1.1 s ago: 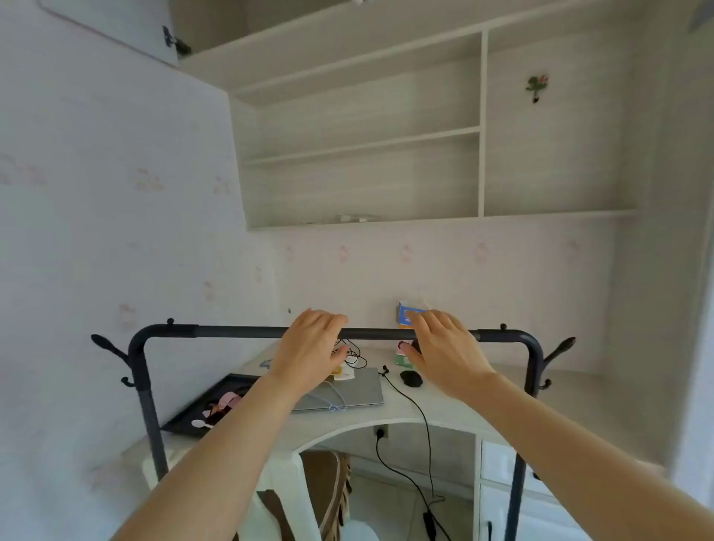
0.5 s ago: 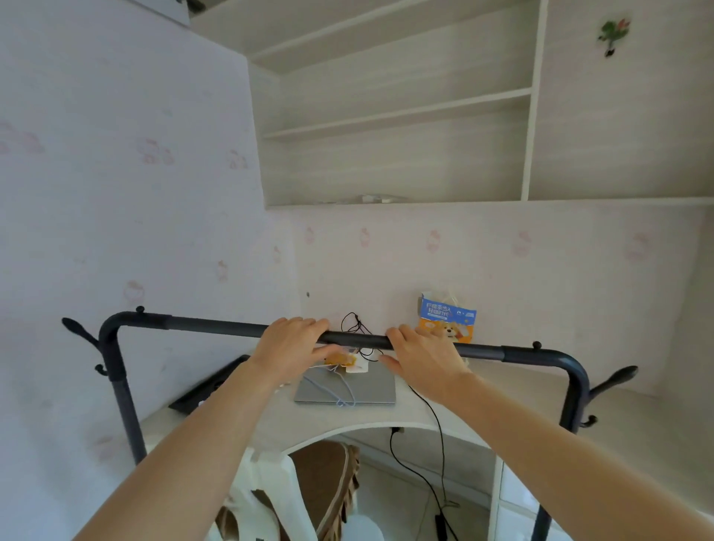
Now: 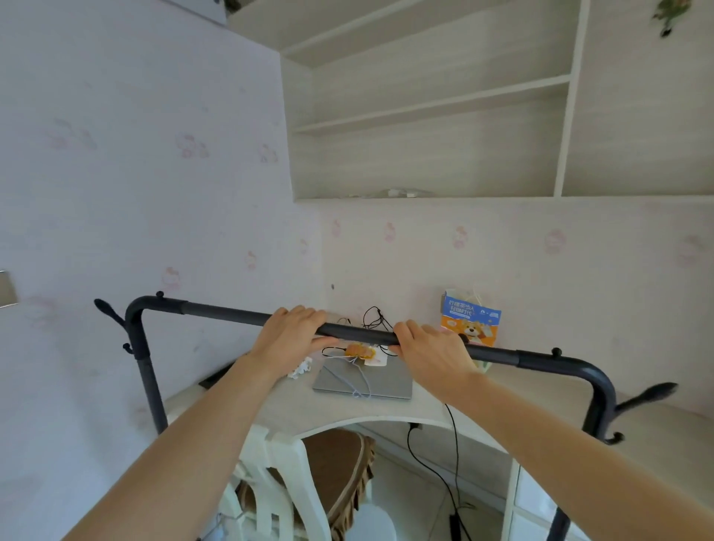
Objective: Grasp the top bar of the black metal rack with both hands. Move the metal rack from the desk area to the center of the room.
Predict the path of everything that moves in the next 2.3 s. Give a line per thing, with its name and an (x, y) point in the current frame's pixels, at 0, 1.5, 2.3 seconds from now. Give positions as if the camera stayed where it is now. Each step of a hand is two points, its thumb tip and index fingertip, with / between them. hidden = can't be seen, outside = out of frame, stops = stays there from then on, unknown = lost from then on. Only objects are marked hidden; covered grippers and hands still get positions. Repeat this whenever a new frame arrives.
black metal clothes rack: (346, 332) outside hidden
left hand: (339, 339)/(319, 331) outside unknown
right hand: (401, 353)/(412, 342) outside/(30, 405) unknown

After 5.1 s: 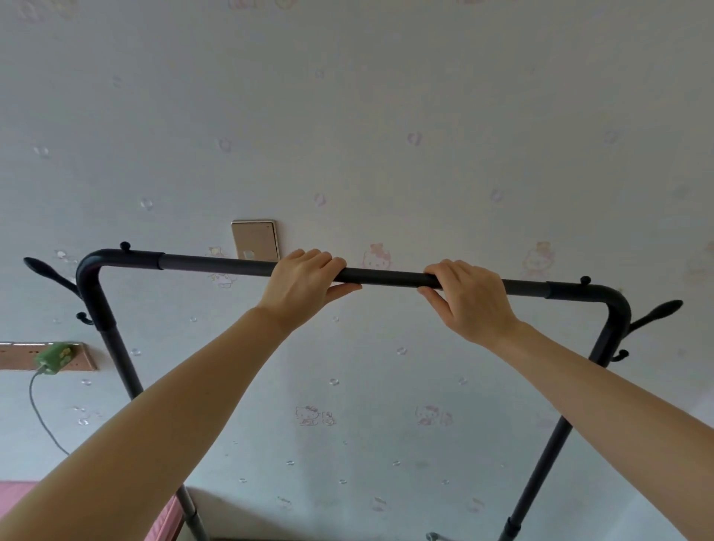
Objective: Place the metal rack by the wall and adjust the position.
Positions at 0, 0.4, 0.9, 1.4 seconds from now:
left hand: (356, 278)/(333, 272) (354, 283)/(327, 281) (408, 289)/(381, 286) (464, 283)/(442, 281)
right hand: (422, 284)/(431, 277) (446, 290)/(458, 284) (568, 310)/(560, 277) (597, 302)/(589, 299)

